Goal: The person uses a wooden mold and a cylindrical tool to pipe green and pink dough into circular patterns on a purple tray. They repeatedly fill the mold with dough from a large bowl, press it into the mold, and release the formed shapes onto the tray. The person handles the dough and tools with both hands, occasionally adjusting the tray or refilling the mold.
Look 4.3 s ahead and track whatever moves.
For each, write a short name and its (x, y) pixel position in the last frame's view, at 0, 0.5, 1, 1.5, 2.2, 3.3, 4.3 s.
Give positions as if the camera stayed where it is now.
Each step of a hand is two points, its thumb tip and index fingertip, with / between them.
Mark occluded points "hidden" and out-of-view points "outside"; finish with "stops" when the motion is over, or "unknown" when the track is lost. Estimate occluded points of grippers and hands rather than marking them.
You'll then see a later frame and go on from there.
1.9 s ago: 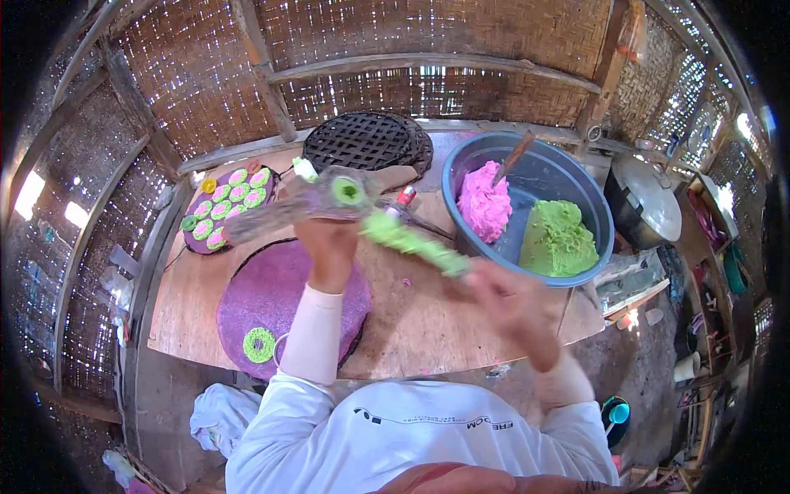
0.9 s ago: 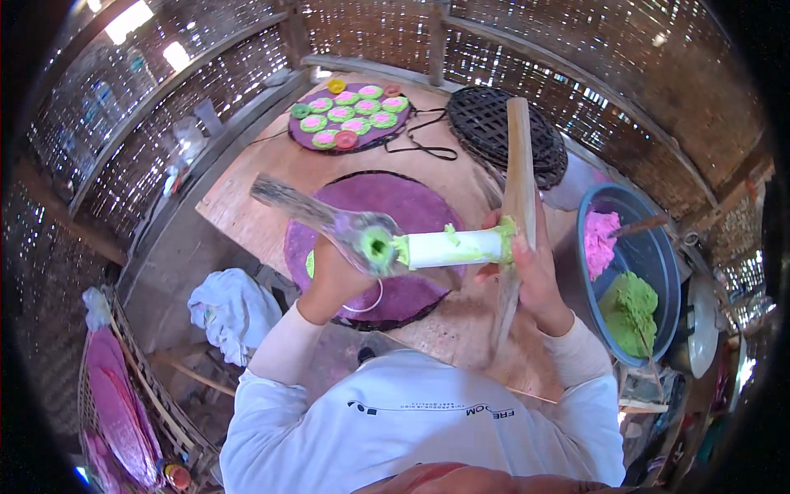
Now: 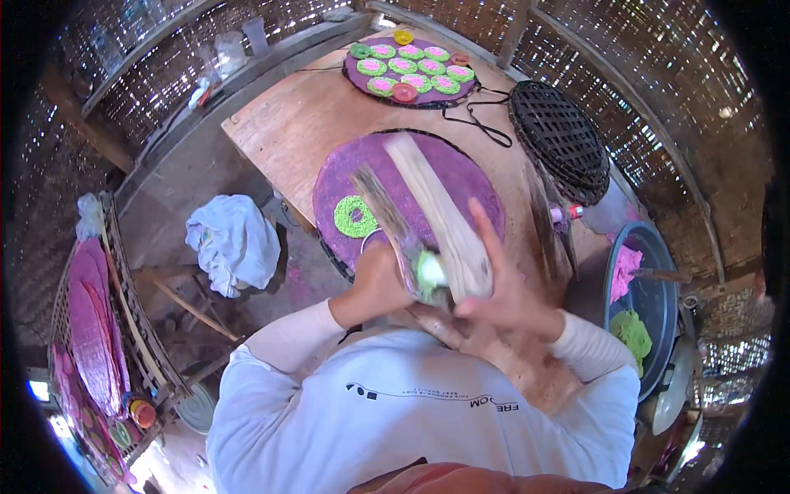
wooden mold with brass tube: (410, 262) (395, 226) (384, 239) (370, 231) (391, 226) (390, 198) (261, 205)
wooden press with white plunger: (457, 253) (450, 197) (423, 211) (406, 210) (420, 209) (427, 175) (250, 165)
left hand: (432, 281)/(431, 244) (249, 103)/(322, 57) (278, 171)/(317, 126) (283, 166)/(302, 152) (307, 161)/(326, 148) (413, 221)/(399, 162) (285, 204)/(273, 186)
right hand: (458, 296)/(468, 227) (505, 216)/(455, 238) (465, 219)/(447, 244) (446, 220)/(435, 248) (452, 220)/(465, 244) (467, 203)/(454, 231) (376, 270)/(373, 259)

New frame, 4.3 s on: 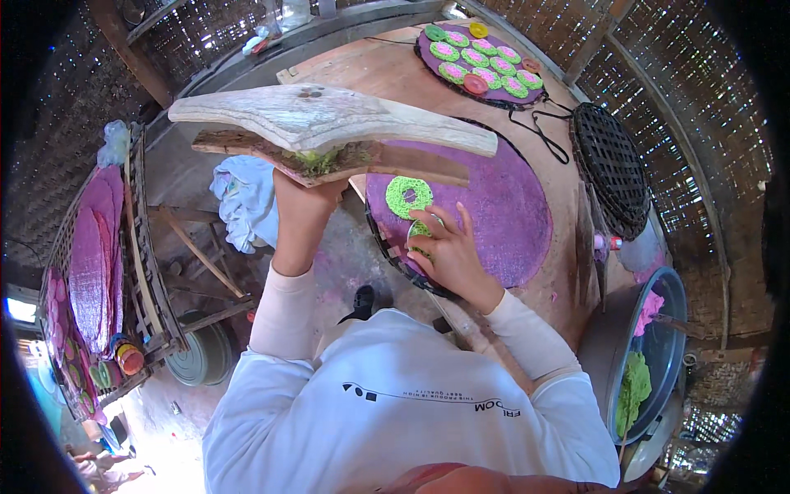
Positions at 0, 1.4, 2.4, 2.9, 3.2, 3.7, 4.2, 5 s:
wooden mold with brass tube: (318, 163) (317, 165) (578, 234) (563, 237) (492, 194) (420, 153) (406, 166) (406, 162)
wooden press with white plunger: (315, 117) (314, 123) (613, 259) (586, 262) (527, 212) (463, 144) (437, 163) (433, 152)
white ring mold: (428, 240) (454, 232) (417, 190) stops
round purple tray: (459, 207) (459, 207) (457, 207) (449, 208) (457, 188) stops
left hand: (346, 168)/(335, 145) (343, 171)/(330, 151) (386, 249)/(363, 230) (368, 152)/(375, 133) (425, 89)/(423, 71) (366, 36)/(393, 46) (366, 76)/(370, 88) (365, 73)/(362, 88)
right hand: (416, 258)/(416, 246) (451, 266)/(480, 200) (559, 297)/(546, 265) (542, 300)/(536, 279) (509, 269)/(504, 257) (491, 174)/(465, 215) (457, 192)/(467, 232) (447, 183)/(478, 221)

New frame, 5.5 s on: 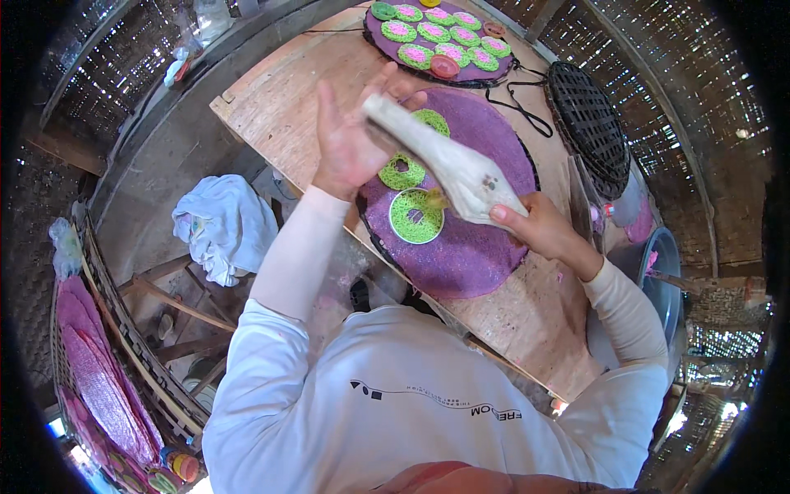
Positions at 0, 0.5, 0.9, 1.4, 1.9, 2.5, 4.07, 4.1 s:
wooden mold with brass tube: (437, 198) (333, 171) (293, 180) (321, 187) (507, 232) (563, 288) (664, 294) (661, 292)
wooden press with white plunger: (469, 179) (331, 127) (289, 145) (316, 145) (563, 273) (680, 389) (677, 246) (676, 245)
wooden spatula for green dough: (651, 381) (651, 381) (651, 381) (651, 381) (651, 381) hidden (654, 320) (654, 324)
white ring mold: (416, 216) (414, 215) (416, 214) (449, 258) stops
left hand: (333, 84)/(393, 77) (376, 169)/(360, 139) (324, 178)/(314, 159) (352, 173)/(341, 144) (510, 269)/(536, 240) (553, 337)/(572, 307) (674, 277)/(676, 249) (672, 274)/(674, 248)
right hand: (492, 210)/(508, 234) (418, 243)/(432, 185) (413, 246)/(437, 178) (445, 280)/(485, 224) (652, 139)/(629, 114) (708, 377)/(726, 376) (631, 316)/(632, 317) (629, 320)/(630, 321)

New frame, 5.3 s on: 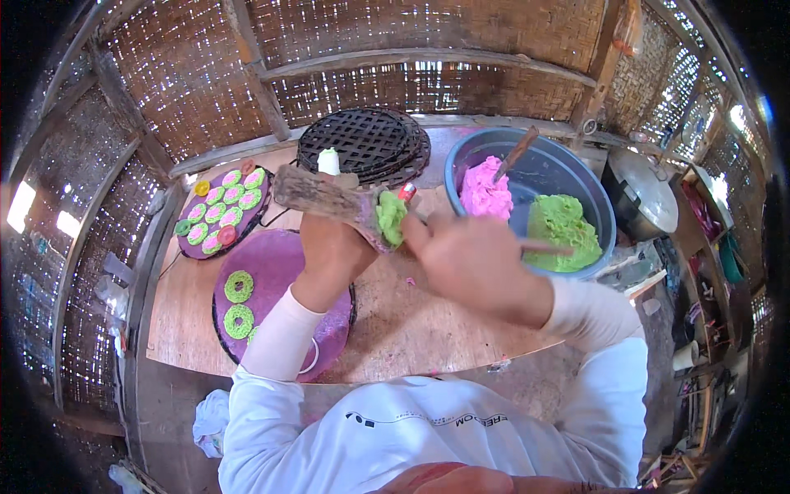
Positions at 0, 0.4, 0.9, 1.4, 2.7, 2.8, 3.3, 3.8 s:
wooden mold with brass tube: (370, 212) (314, 215) (292, 197) (248, 251) (273, 339) (262, 318) (259, 351) (267, 357)
wooden press with white plunger: (330, 170) (291, 178) (336, 181) (364, 284) (282, 303) (280, 272) (261, 316) (275, 331)
wooden spatula for green dough: (475, 237) (421, 210) (460, 239) (554, 258) hidden hidden hidden hidden
left hand: (388, 220)/(372, 197) (352, 202)/(319, 190) (318, 194)/(298, 178) (254, 270)/(267, 237) (310, 341)/(283, 312) (279, 335)/(248, 291) (171, 350)/(171, 311) (185, 351)/(193, 336)
right hand: (428, 245)/(429, 227) (462, 241)/(460, 224) (507, 265)/(503, 252) (417, 257)/(375, 260) (314, 329)/(305, 309) (314, 302)/(315, 318) (296, 297)/(317, 328) (317, 325)/(330, 330)

